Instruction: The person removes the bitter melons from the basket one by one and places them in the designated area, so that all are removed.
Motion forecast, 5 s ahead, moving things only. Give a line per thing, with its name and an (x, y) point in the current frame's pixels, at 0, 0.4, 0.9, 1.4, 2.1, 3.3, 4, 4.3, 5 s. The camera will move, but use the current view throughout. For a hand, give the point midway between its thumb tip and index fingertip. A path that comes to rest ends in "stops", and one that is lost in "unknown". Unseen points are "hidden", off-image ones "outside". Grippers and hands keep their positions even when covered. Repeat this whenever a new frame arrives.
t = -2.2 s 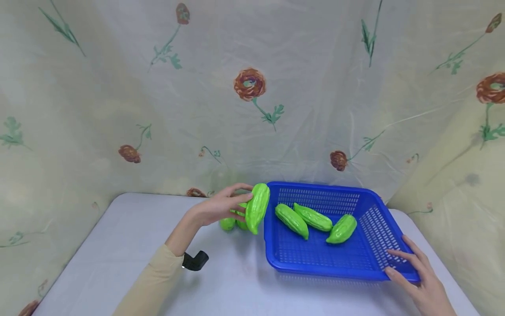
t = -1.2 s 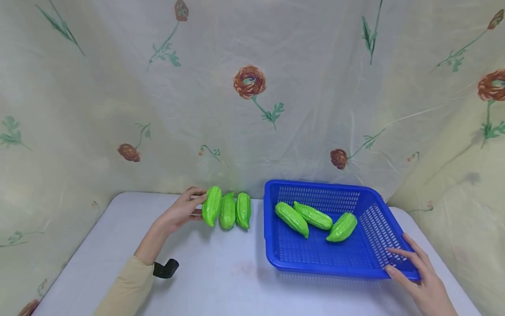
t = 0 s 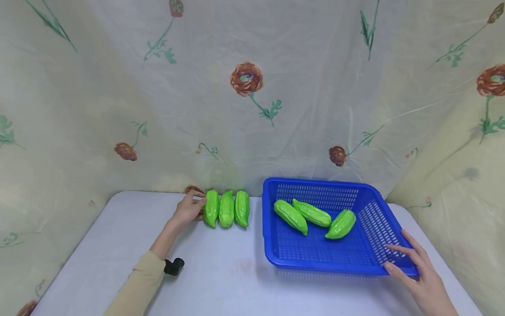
left hand: (214, 195) (214, 194) (215, 191) (231, 184) (259, 187) (288, 188) (301, 189) (307, 191) (315, 193)

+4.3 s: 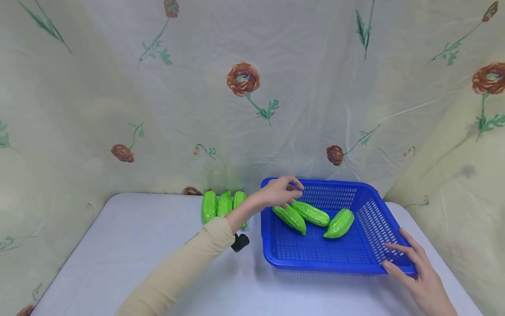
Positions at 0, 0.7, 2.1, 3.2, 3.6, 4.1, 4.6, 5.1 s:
green bitter melon: (290, 217) (290, 217) (290, 217) hidden (291, 222) (301, 225) (305, 224) (311, 223)
left hand: (305, 191) (313, 192) (330, 204) unknown

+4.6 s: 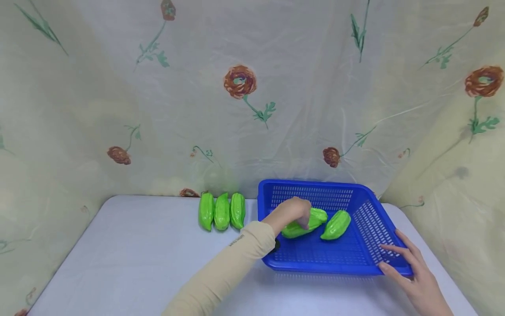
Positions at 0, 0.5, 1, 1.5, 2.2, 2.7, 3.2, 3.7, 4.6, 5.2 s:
green bitter melon: (302, 226) (308, 224) (301, 219) (284, 208) (239, 205) (210, 208) (188, 205) (186, 210) (190, 212) (190, 212)

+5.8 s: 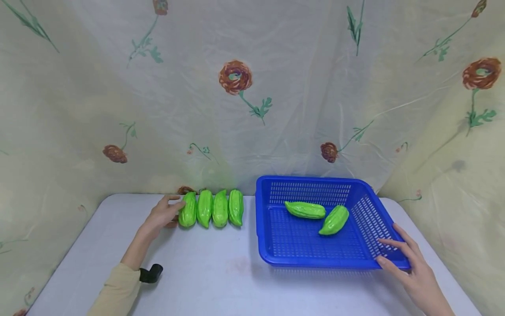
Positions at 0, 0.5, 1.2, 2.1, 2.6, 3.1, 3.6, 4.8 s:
left hand: (192, 196) (198, 189) (226, 188) (244, 192) (262, 189) (273, 183) (288, 179) (311, 177)

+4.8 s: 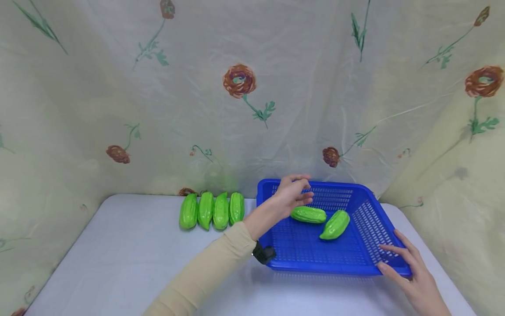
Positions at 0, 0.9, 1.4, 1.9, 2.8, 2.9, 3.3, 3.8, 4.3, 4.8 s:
green bitter melon: (308, 215) (308, 215) (308, 215) (309, 210) (309, 212) (310, 213) (311, 214) (315, 212) (318, 203) (304, 198)
left hand: (312, 181) (319, 186) (317, 193) (312, 195) (307, 203) (307, 204) (308, 206) (313, 206) (316, 197) (302, 192)

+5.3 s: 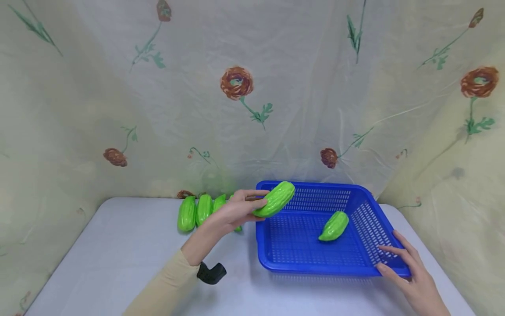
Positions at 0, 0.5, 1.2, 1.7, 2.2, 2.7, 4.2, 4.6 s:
green bitter melon: (275, 199) (241, 202) (205, 203) (176, 201) (172, 206) (172, 209) (168, 214) (169, 214)
left hand: (273, 195) (242, 199) (207, 200) (179, 198) (174, 203) (175, 205) stops

